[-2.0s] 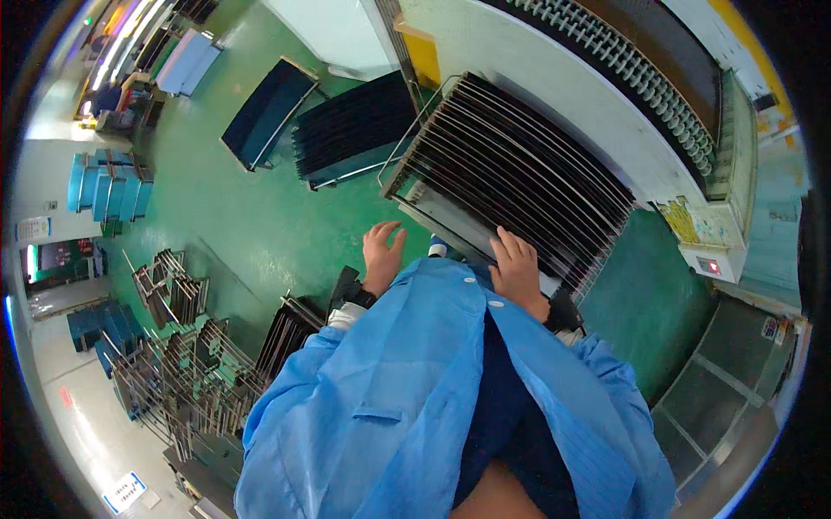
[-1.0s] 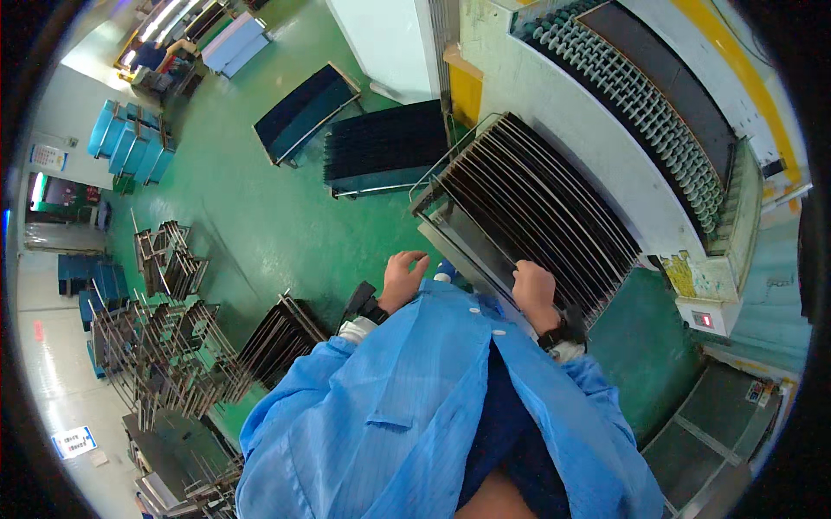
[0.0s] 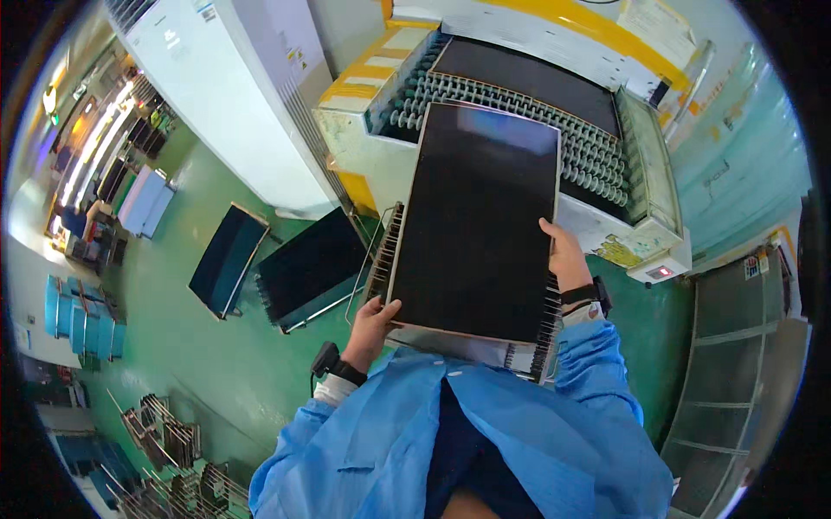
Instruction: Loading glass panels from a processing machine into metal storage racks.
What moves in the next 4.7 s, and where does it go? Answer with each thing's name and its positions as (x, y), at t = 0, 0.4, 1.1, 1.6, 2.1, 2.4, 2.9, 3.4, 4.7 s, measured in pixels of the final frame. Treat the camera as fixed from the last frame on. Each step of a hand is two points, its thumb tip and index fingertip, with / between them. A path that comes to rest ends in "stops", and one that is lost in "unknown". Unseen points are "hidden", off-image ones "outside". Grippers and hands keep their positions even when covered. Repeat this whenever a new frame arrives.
black rectangular panel: (476, 221) (471, 218) (470, 184) (450, 145) (457, 131) (460, 129) (462, 121) (469, 79) (469, 79)
black rectangular panel: hidden hidden (563, 188) (571, 170) (576, 151) (574, 145) (575, 142) (575, 154) (575, 154)
left hand: (396, 303)/(400, 300) (380, 294)/(385, 288) (369, 240)/(376, 238) (360, 198)/(366, 198) (369, 172)/(377, 173) (376, 166)/(382, 166) (376, 160)/(377, 154) (368, 198)/(370, 191) (385, 351)/(387, 346)
right hand: (540, 237)/(539, 225) (543, 277)/(527, 274) (577, 288)/(570, 285) (615, 287)/(609, 284) (600, 255)/(592, 255) (600, 243)/(592, 244) (602, 238)/(595, 241) (599, 246)/(586, 243) (476, 355)/(472, 337)

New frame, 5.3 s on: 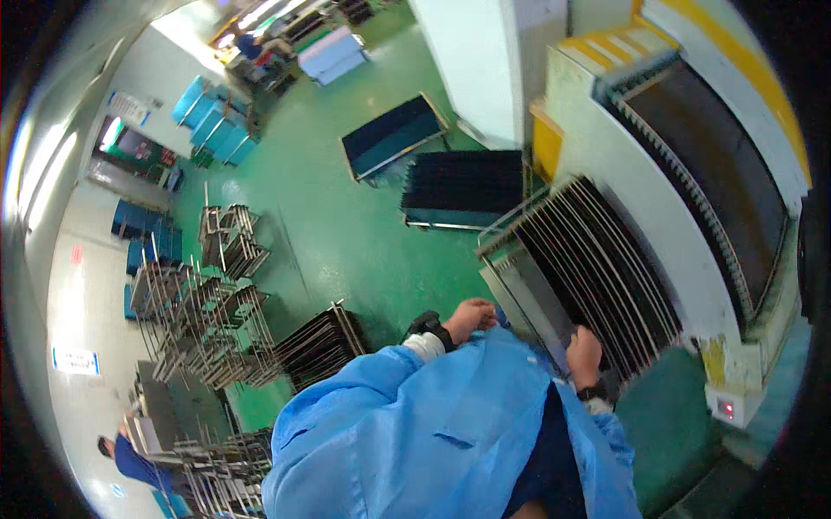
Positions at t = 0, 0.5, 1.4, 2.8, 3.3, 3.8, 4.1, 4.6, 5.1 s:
black rectangular panel: (552, 288) (552, 282) (631, 217) (596, 160) (614, 149) (657, 133) (672, 135) (677, 130) (679, 130)
black rectangular panel: hidden hidden hidden (689, 248) (713, 257) (734, 239) (740, 237) (743, 226) (745, 222)
left hand: (492, 308)/(494, 307) (509, 292)/(510, 293) (514, 263)/(516, 259) (534, 203)/(542, 197) (541, 196)/(549, 189) (538, 167)/(547, 159) (555, 156)/(562, 151) (561, 149)/(568, 144) (568, 145)/(572, 140)
right hand: (573, 337)/(577, 331) (599, 335)/(605, 329) (653, 283)/(654, 275) (647, 390)/(648, 380) (654, 391)/(651, 380) (670, 374)/(665, 373) (680, 365)/(674, 365) (687, 353)/(680, 353) (694, 345)/(689, 340)

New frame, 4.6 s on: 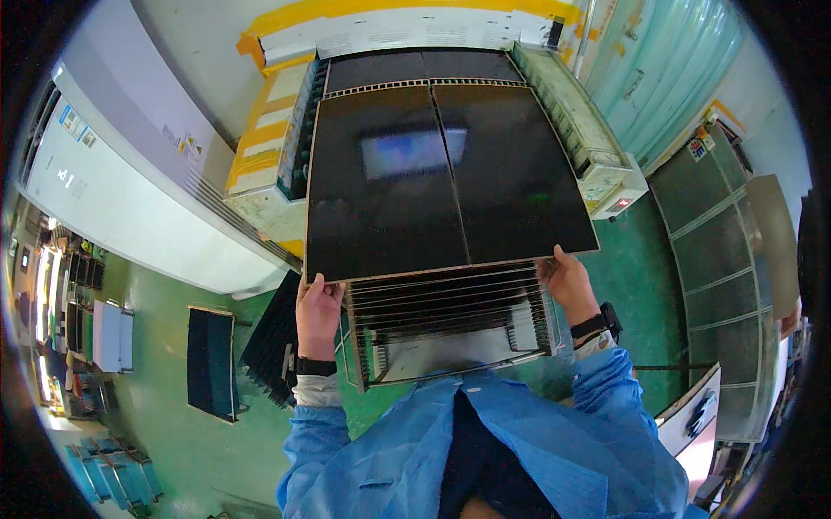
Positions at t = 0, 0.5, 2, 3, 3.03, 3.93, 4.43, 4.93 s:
black rectangular panel: (383, 182) (382, 173) (370, 86) stops
black rectangular panel: (513, 173) (510, 163) (508, 121) stops
black rectangular panel: hidden hidden hidden hidden hidden (424, 327) (434, 320) (429, 224)
left hand: (319, 277)/(318, 266) (318, 264)/(317, 256) (342, 354)/(344, 344) (404, 381)/(408, 373) (406, 381)/(410, 373) (413, 386)/(416, 379) (416, 369)/(419, 363) (423, 363)/(418, 355)
right hand: (558, 246)/(554, 251) (555, 235)/(548, 238) (487, 329)/(487, 317) (486, 343)/(479, 331) (485, 343)/(480, 332) (478, 331)/(483, 326) (511, 301)/(516, 291) (512, 233)/(507, 223)

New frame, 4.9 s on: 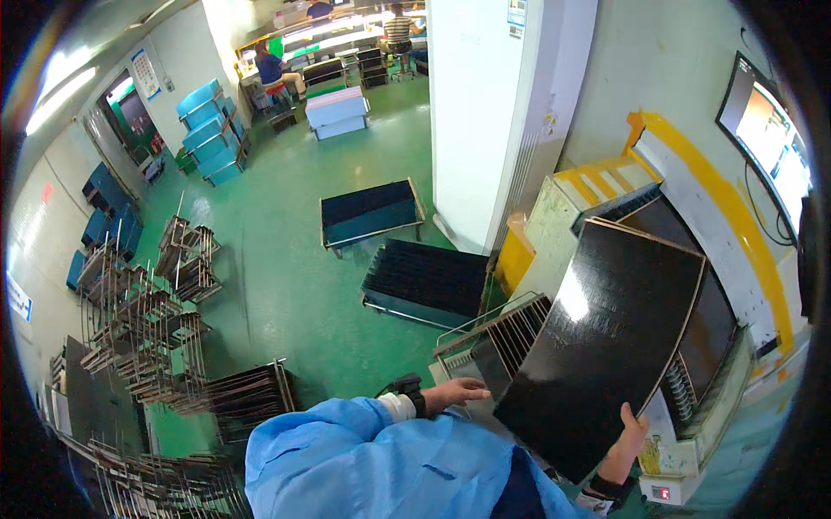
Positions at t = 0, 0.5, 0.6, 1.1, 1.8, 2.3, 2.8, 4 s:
black rectangular panel: (606, 344) (564, 354) (565, 352) (577, 352) (596, 329) (606, 316) (608, 305) (623, 289)
black rectangular panel: hidden hidden hidden (650, 369) (638, 408) (652, 402) (656, 400) (668, 386)
left hand: (486, 394)/(485, 389) (468, 378)/(468, 375) (468, 377)/(469, 372) (479, 368)/(481, 364) (497, 325)/(502, 320) (507, 316)/(514, 309) (513, 291)/(519, 286) (535, 279)/(537, 277)
right hand: (626, 407)/(629, 401) (594, 402)/(584, 399) (591, 406)/(582, 403) (560, 446)/(553, 437) (602, 478)/(595, 467) (605, 484)/(605, 476) (616, 479)/(617, 471) (634, 458)/(634, 453)

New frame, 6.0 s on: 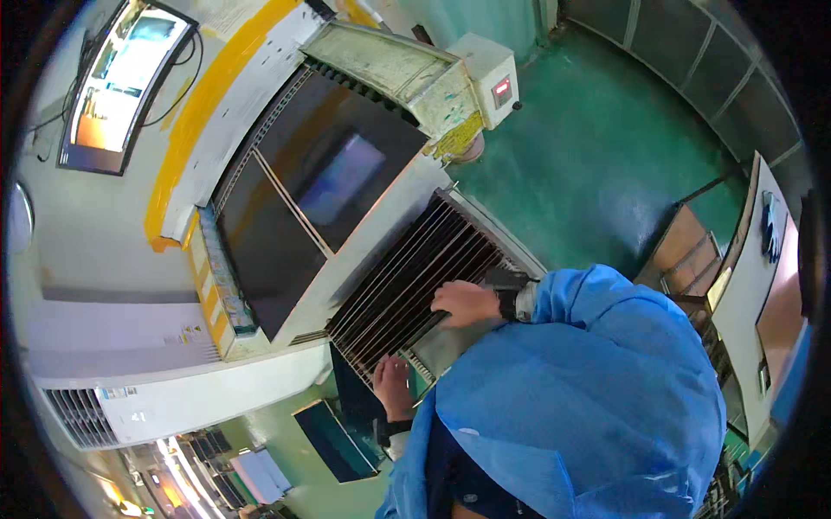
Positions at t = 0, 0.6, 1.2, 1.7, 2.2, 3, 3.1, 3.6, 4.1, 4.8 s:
left hand: (390, 363)/(387, 355) (430, 358)/(406, 348) (432, 365)/(408, 350) (443, 359)/(417, 344) (446, 358)/(426, 352) (433, 371)/(407, 355) (433, 372)/(407, 355) (431, 372)/(404, 355) stops
right hand: (441, 325)/(441, 310) (456, 326)/(448, 320) (448, 329)/(449, 325) (464, 316)/(453, 310) (440, 288)/(440, 285) (519, 108)/(517, 117) (520, 108)/(517, 116) stops

